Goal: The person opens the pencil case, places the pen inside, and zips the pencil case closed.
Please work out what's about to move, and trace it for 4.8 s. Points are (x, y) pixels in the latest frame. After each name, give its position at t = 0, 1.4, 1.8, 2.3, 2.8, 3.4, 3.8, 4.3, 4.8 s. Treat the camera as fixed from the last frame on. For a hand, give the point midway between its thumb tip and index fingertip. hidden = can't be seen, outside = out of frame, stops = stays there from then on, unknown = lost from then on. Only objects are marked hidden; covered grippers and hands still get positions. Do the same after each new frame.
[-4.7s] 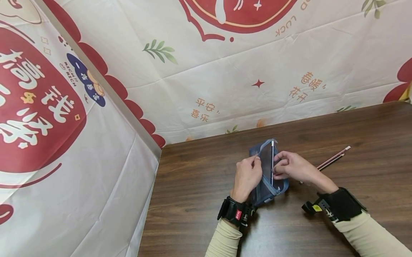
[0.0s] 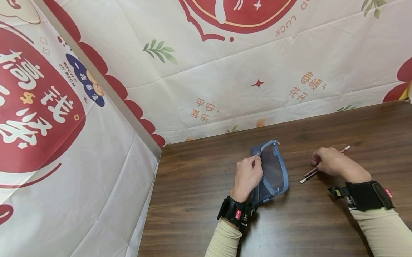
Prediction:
red pencil: (327, 161) (322, 160) (322, 161) (320, 160) (320, 161) (316, 147) stops
right hand: (324, 167) (316, 168) (315, 169) (312, 166) (314, 167) (315, 148) (317, 145) (317, 142) (320, 138)

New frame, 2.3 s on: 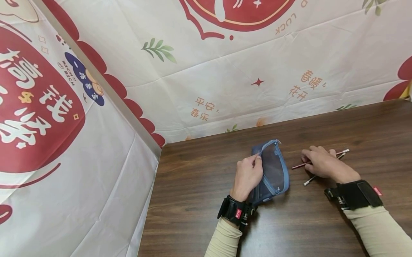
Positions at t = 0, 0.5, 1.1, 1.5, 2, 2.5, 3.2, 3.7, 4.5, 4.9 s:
red pencil: (321, 159) (321, 160) (316, 146) (315, 145) (314, 142) (315, 143) (314, 140) (315, 139) (307, 141) (304, 142)
right hand: (312, 165) (314, 166) (315, 147) (317, 144) (318, 140) (320, 137) (325, 131) (327, 129) (319, 132) (316, 134)

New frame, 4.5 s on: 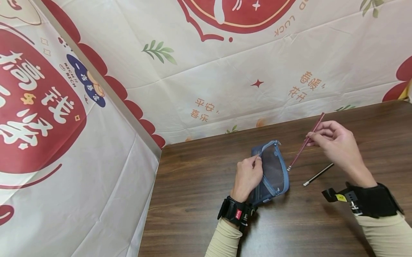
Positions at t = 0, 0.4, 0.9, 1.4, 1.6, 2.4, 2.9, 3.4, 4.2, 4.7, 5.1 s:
red pencil: (306, 141) (303, 143) (295, 148) (289, 152) (288, 153) (282, 159) (279, 163) (276, 166) (274, 168) (272, 168) (270, 168)
right hand: (318, 133) (314, 135) (306, 138) (300, 141) (298, 142) (291, 147) (287, 151) (284, 154) (283, 158) (281, 159) (279, 161)

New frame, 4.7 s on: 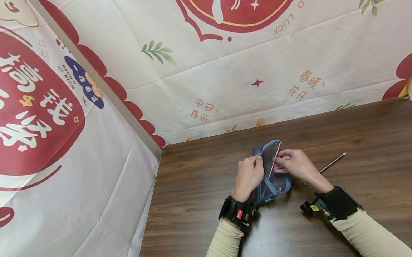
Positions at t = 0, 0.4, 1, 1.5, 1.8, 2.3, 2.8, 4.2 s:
left hand: (269, 154) (269, 155) (269, 156) (268, 161) stops
right hand: (281, 159) (279, 160) (282, 157) (284, 158) (287, 156) (305, 150) (313, 154) (323, 171)

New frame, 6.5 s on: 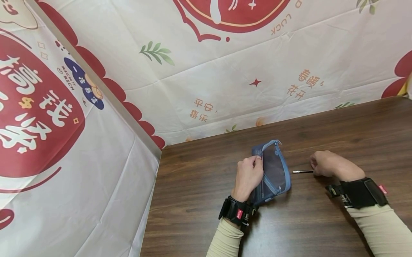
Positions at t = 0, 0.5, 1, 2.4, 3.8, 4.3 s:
black pencil with white eraser: (319, 171) (318, 171) (317, 171) (309, 167) (305, 156) (304, 152)

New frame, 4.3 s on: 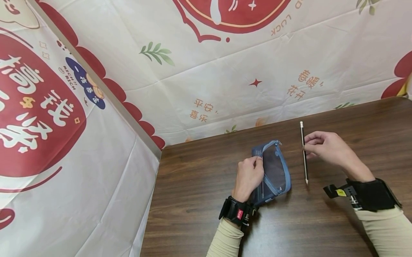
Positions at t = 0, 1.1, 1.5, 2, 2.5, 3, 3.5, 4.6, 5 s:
black pencil with white eraser: (305, 153) (304, 146) (301, 146) (293, 151) (285, 156) (281, 160) (278, 162) (273, 169) (267, 170)
right hand: (310, 144) (313, 139) (310, 139) (302, 144) (295, 149) (290, 152) (286, 155) (282, 159) (282, 159)

